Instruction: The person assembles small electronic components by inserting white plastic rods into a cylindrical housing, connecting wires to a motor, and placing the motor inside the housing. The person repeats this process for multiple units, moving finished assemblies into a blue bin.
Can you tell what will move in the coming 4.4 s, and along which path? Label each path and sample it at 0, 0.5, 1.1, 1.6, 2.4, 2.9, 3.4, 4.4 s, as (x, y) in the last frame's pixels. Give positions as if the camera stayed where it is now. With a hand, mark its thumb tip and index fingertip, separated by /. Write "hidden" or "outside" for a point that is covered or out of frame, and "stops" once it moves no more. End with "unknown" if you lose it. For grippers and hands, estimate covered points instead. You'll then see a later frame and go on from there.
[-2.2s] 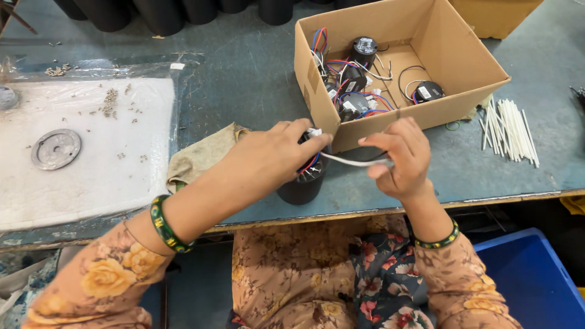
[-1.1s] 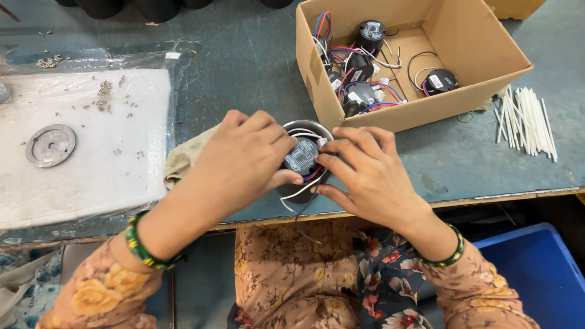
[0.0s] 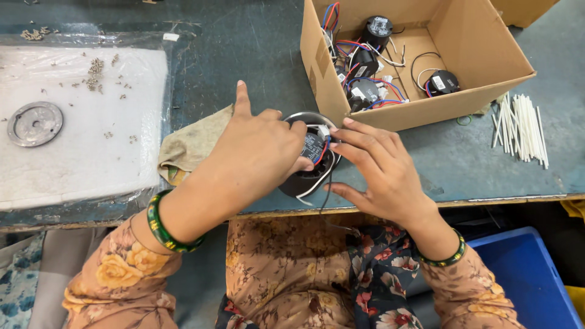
left hand: (308, 171)/(286, 140) (307, 178)/(301, 139) (300, 155)/(293, 120) (297, 199)/(301, 133) (315, 167)/(314, 131) (304, 169)/(312, 143) (298, 165)/(307, 132) (311, 157)/(296, 123)
right hand: (327, 187)/(336, 146) (327, 192)/(330, 156) (330, 196)/(329, 164) (333, 200)/(325, 164) (342, 185)/(333, 144) (340, 183)/(332, 146) (333, 184)/(332, 149) (330, 183)/(337, 152)

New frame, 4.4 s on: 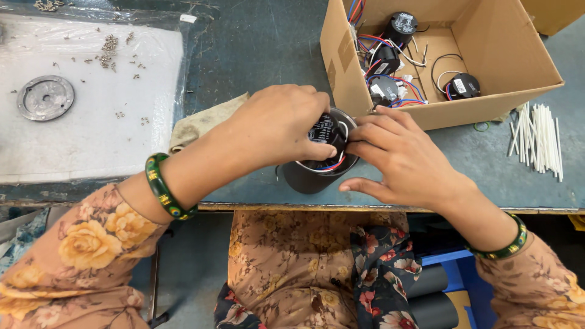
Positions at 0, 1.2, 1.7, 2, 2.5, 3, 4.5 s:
black cylindrical housing: (318, 157) (314, 167) (319, 162) (319, 163) (317, 161) (319, 158) (322, 146)
round black motor with wires: (324, 133) hidden (319, 141) (321, 131) (323, 144) (329, 147) (318, 134)
left hand: (329, 152)/(315, 117) (318, 165)/(326, 142) (318, 161)/(320, 119) (322, 148)/(324, 107) (324, 164)/(341, 131) (317, 163)/(340, 136) (334, 170)/(304, 122)
right hand: (346, 181)/(355, 149) (351, 167)/(349, 150) (362, 158)/(355, 146) (353, 146)/(353, 127) (350, 150)/(353, 142) (419, 89)/(397, 121) (392, 161)/(389, 157)

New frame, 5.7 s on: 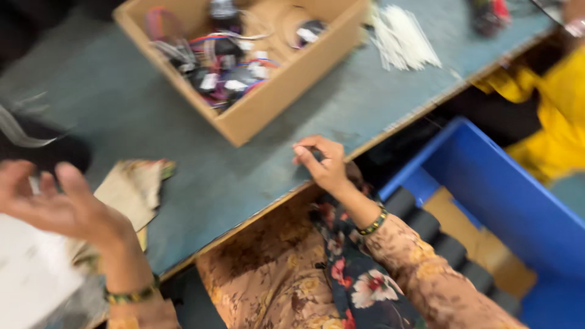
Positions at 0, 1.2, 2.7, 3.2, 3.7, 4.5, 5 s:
black cylindrical housing: hidden outside (361, 149) (290, 147) (278, 151) (208, 187) (208, 188)
left hand: (85, 166)/(26, 170) (285, 173)/(284, 168) (283, 148)/(287, 143) (225, 151)/(240, 129) (254, 179)/(232, 137) (187, 193)/(188, 177) (181, 197)/(185, 178)
right hand: (302, 150)/(299, 151) (515, 321)/outside (370, 189)/(374, 137) (281, 184)/(306, 126) (275, 195)/(301, 142) (438, 45)/(442, 44) (426, 46)/(428, 41)

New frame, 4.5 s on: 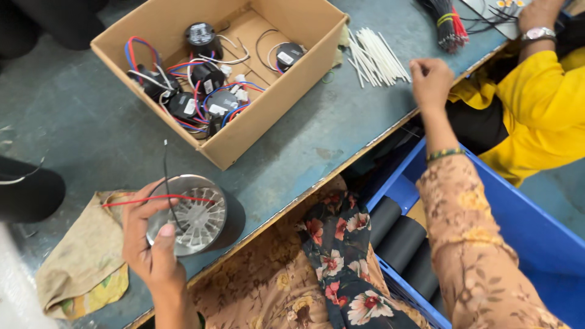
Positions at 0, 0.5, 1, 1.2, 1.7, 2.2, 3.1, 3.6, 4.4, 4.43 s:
black cylindrical housing: (195, 217) (195, 217) (193, 221) (192, 221) (193, 218) (192, 214) (207, 210) stops
thin white plastic tube: hidden hidden hidden hidden (393, 55) (425, 33) (305, 137) (310, 119) (289, 101) (289, 101)
thin white plastic tube: hidden hidden hidden hidden (397, 60) (427, 35) (310, 138) (313, 120) (295, 104) (295, 104)
left hand: (173, 226)/(173, 208) (166, 230)/(169, 209) (165, 235)/(163, 210) (164, 236)/(163, 211) (164, 235)/(164, 209) (180, 224)/(171, 212) (180, 232)/(168, 231) (205, 219)/(198, 213) (212, 213)/(207, 202) (212, 212)/(207, 202)
right hand: (409, 63)/(412, 62) (398, 63)/(399, 59) (393, 68)/(401, 64) (390, 65)/(396, 64) (392, 63)/(394, 58) (401, 55)/(400, 54) (300, 158)/(300, 155) (291, 154)/(287, 146) (254, 158)/(253, 142) (255, 159)/(253, 143)

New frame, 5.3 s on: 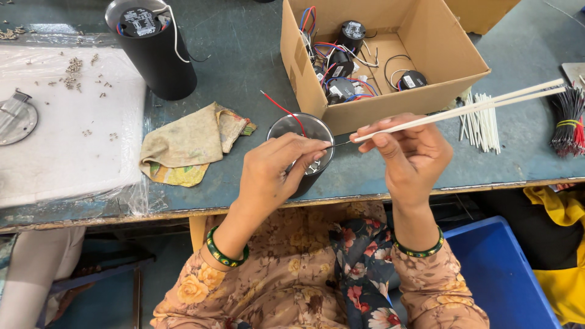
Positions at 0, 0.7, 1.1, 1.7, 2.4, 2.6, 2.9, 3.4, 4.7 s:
thin white plastic tube: (457, 110) (393, 132) (314, 125) (292, 120) (279, 134) (284, 127) (283, 135) (286, 129) (286, 129)
thin white plastic tube: (460, 114) (396, 133) (321, 127) (350, 118) (364, 154) (367, 153) (364, 152) (364, 153) (448, 139)
left hand: (318, 154)/(324, 142) (317, 154)/(315, 131) (295, 155)/(294, 119) (291, 135)/(289, 121) (282, 143)/(267, 136) (279, 146)/(274, 135) (281, 151)/(273, 142) (281, 116)/(289, 107) (359, 150)/(358, 145)
right hand: (378, 132)/(382, 124) (334, 145)/(339, 139) (299, 150)/(300, 138) (314, 141)/(315, 132) (336, 171)/(336, 167) (336, 170)/(337, 166) (336, 170)/(337, 165) (337, 169)/(337, 166) (389, 143)/(385, 139)

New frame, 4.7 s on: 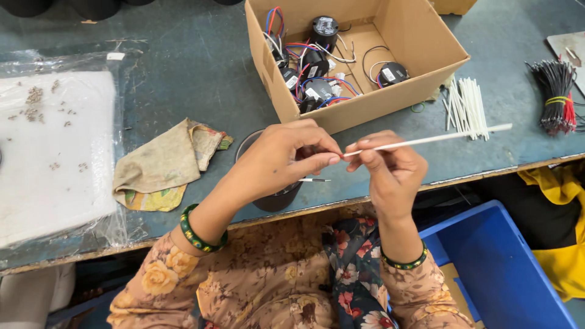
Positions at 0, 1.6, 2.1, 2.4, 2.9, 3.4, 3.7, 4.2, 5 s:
black cylindrical housing: (270, 175) (270, 175) (270, 175) (270, 175) (270, 175) (270, 175) (270, 175) (293, 173) (296, 176)
thin white plastic tube: (428, 140) (399, 138) (396, 137) (398, 148) (393, 120) (320, 129) (319, 126) (312, 124) (307, 140)
right hand: (367, 149)/(363, 144) (318, 155)/(322, 149) (317, 154)/(322, 146) (316, 150)/(322, 145) (329, 145)/(331, 134) (300, 154)/(301, 142) (302, 157)/(305, 137) (322, 167)/(319, 160) (314, 181)/(318, 176)

